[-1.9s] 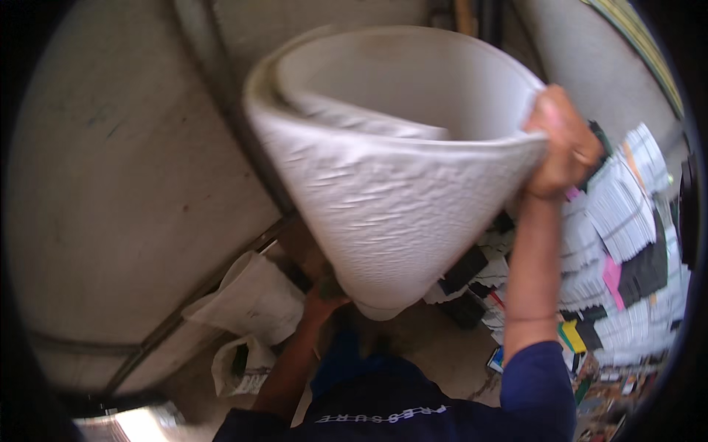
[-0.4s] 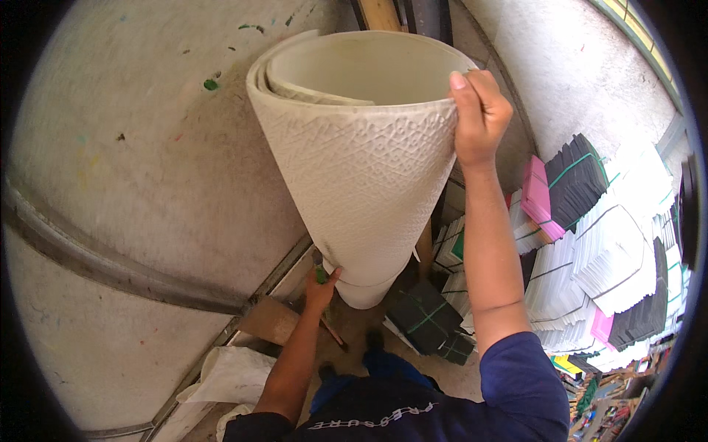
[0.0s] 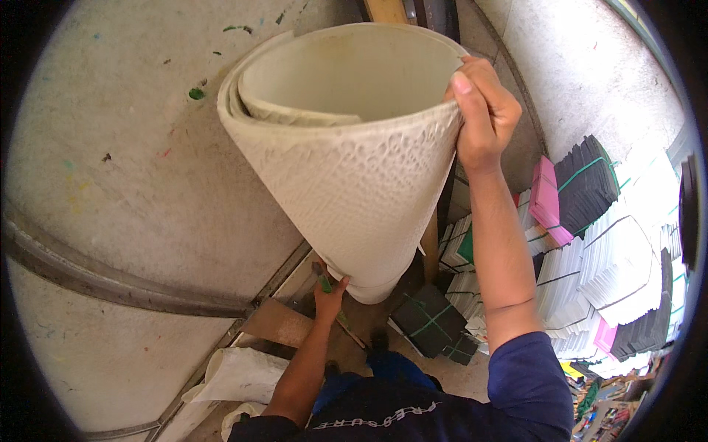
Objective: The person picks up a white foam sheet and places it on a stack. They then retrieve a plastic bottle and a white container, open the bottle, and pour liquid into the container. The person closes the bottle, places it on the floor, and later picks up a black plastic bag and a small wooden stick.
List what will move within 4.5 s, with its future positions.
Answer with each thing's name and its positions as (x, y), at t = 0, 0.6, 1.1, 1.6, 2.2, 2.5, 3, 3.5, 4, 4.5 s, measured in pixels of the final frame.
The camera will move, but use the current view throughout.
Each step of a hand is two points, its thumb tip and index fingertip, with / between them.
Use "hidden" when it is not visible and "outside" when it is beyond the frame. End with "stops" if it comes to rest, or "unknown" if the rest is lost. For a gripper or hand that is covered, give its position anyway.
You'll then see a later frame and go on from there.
rolled white foam sheet: (352, 168) (395, 169) (409, 174) stops
green-handled broom: (333, 303) (334, 317) (332, 322) (319, 339) (307, 308) (298, 306) (297, 306) (294, 297) stops
white sack with green print: (241, 417) (241, 417) (241, 417) (241, 417) (241, 417) (241, 417) (241, 417) (241, 417) (238, 428) (240, 437)
left hand: (348, 275)/(330, 262) (350, 287)/(333, 264) (347, 293)/(335, 274) (340, 325)/(334, 316) (307, 351)/(299, 348) (297, 364)/(293, 363) (292, 387)/(293, 388) (267, 433)/(279, 432) (263, 439)/(269, 437) outside
right hand: (452, 79)/(455, 97) (542, 121)/(515, 93) (553, 172)/(547, 142) (301, 345)/(307, 328) (294, 303)/(296, 295) (274, 296)/(276, 280) (284, 303)/(281, 289) (295, 410)/(294, 401) (288, 435)/(286, 422) (282, 436)/(268, 423)

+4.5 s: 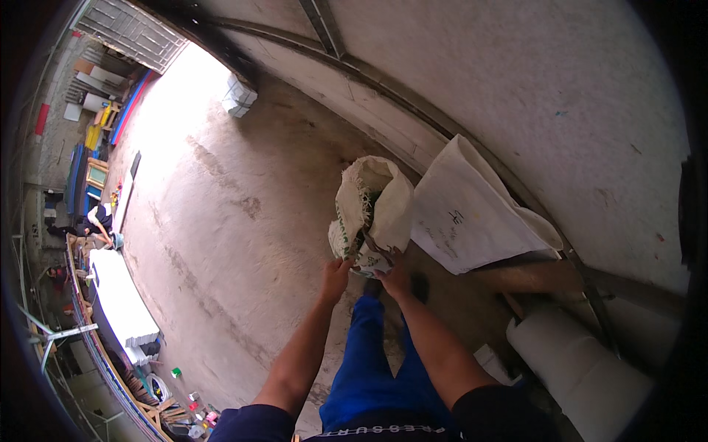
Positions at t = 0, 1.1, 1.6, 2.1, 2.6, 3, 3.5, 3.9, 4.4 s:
white sack with green print: (371, 215) (366, 294) (371, 322) (419, 330) (504, 336) (530, 333) (489, 357) (499, 345) (499, 345)
left hand: (351, 260)/(355, 264) (338, 341)/(341, 328) (329, 330)/(343, 324) (389, 339)/(399, 338) (497, 349)/(478, 356) (513, 366)/(500, 362) (465, 360)/(456, 353) (443, 347)/(433, 339) (459, 347)/(449, 345)
right hand: (378, 272)/(396, 250) (353, 295)/(349, 286) (357, 316)/(355, 307) (395, 373)/(410, 352) (482, 365)/(483, 361) (513, 368)/(514, 364) (498, 369)/(493, 370) (451, 380)/(446, 384) (471, 362)/(468, 361)

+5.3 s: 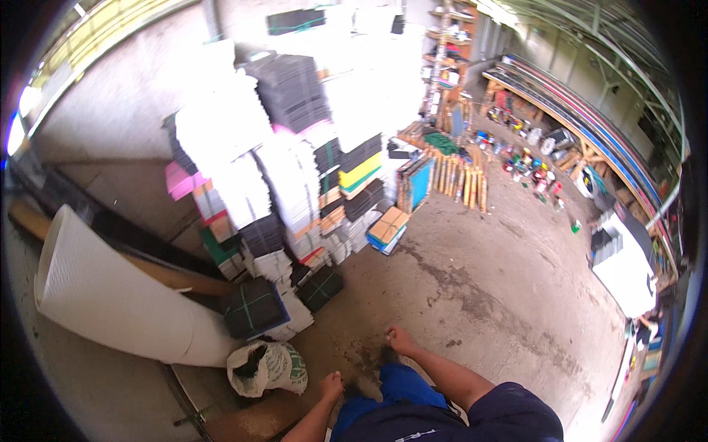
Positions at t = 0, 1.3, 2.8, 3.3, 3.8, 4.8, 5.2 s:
clear plastic bottle: hidden hidden hidden (446, 53) (446, 53) (445, 54) (460, 67)
blue bottle cap: hidden hidden hidden (444, 48) (444, 48) (446, 50) (461, 64)
left hand: (341, 371)/(340, 377) (480, 251)/(475, 258) (500, 168)/(497, 173) (494, 145)/(492, 148) (477, 119)/(475, 122) (454, 81)/(454, 83) (464, 81)/(456, 77)
right hand: (383, 336)/(385, 331) (543, 248)/(542, 248) (533, 149)/(533, 150) (515, 126)/(514, 127) (483, 103)/(482, 104) (443, 54)/(443, 53) (458, 71)/(456, 69)

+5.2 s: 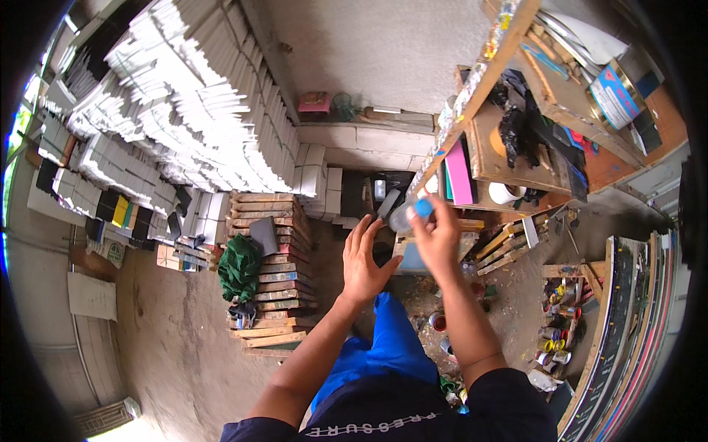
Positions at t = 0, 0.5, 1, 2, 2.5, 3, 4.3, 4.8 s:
clear plastic bottle: (407, 217) (340, 237) (347, 230) (313, 301) (293, 424) outside outside outside
blue bottle cap: (424, 208) (340, 232) (347, 228) (307, 295) (285, 426) outside outside outside
small white plastic jerrycan: (379, 190) (379, 190) (381, 192) (315, 263) (283, 385) outside outside outside
left hand: (395, 256)/(378, 223) (354, 242)/(336, 228) (358, 235)/(344, 226) (327, 294)/(314, 293) (296, 411)/(288, 411) outside outside outside
right hand: (412, 210)/(425, 197) (359, 218)/(365, 218) (378, 196)/(389, 194) (329, 269)/(334, 264) (288, 381)/(290, 372) (278, 440)/(275, 433) outside outside

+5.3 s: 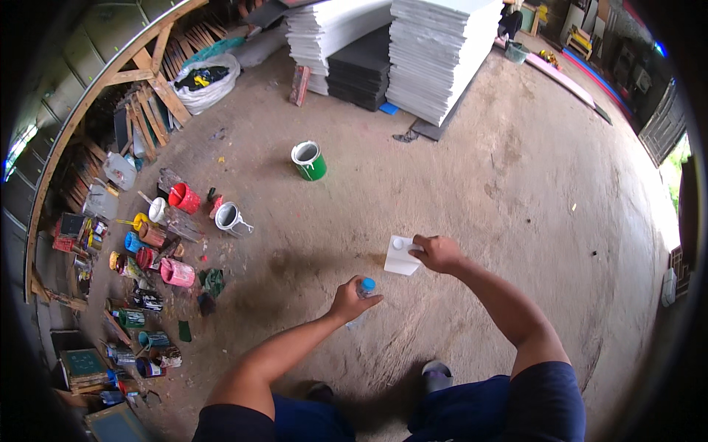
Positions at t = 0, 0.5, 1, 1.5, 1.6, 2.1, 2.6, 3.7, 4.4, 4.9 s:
clear plastic bottle: (358, 303) (380, 285) (376, 296) (371, 301) (369, 299) (362, 284) (354, 275) (362, 281) stops
blue bottle cap: (367, 284) (388, 273) (389, 280) (380, 288) (380, 286) (396, 287) (416, 307) stops
left hand: (382, 297)/(367, 285) (402, 283)/(388, 268) (399, 295)/(394, 279) (386, 300)/(387, 281) (383, 299)/(383, 278) (376, 287)/(365, 274) (371, 276)/(359, 258) (396, 262)/(395, 238) stops
right hand: (412, 254)/(418, 247) (395, 258)/(410, 248) (375, 285)/(395, 276) (374, 296)/(374, 278) (372, 295)/(371, 277) (398, 294)/(392, 280) (417, 307)/(417, 300) (393, 257)/(398, 243) (395, 254)/(399, 239) (398, 254)/(399, 241)

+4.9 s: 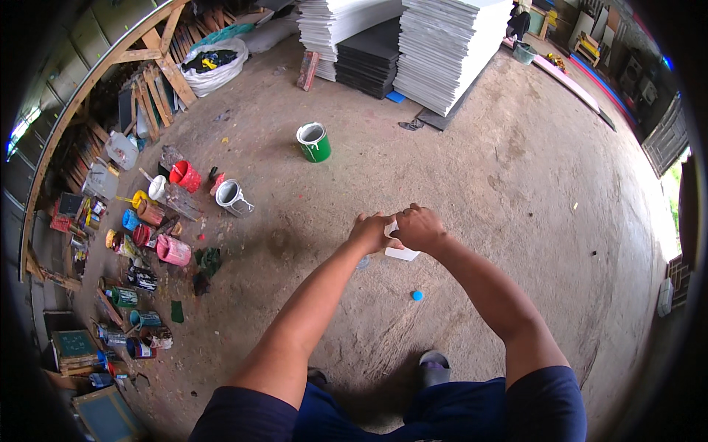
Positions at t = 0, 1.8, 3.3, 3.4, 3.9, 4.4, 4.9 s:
right hand: (401, 237)/(402, 224) (393, 245)/(383, 229) (399, 239)/(405, 229) stops

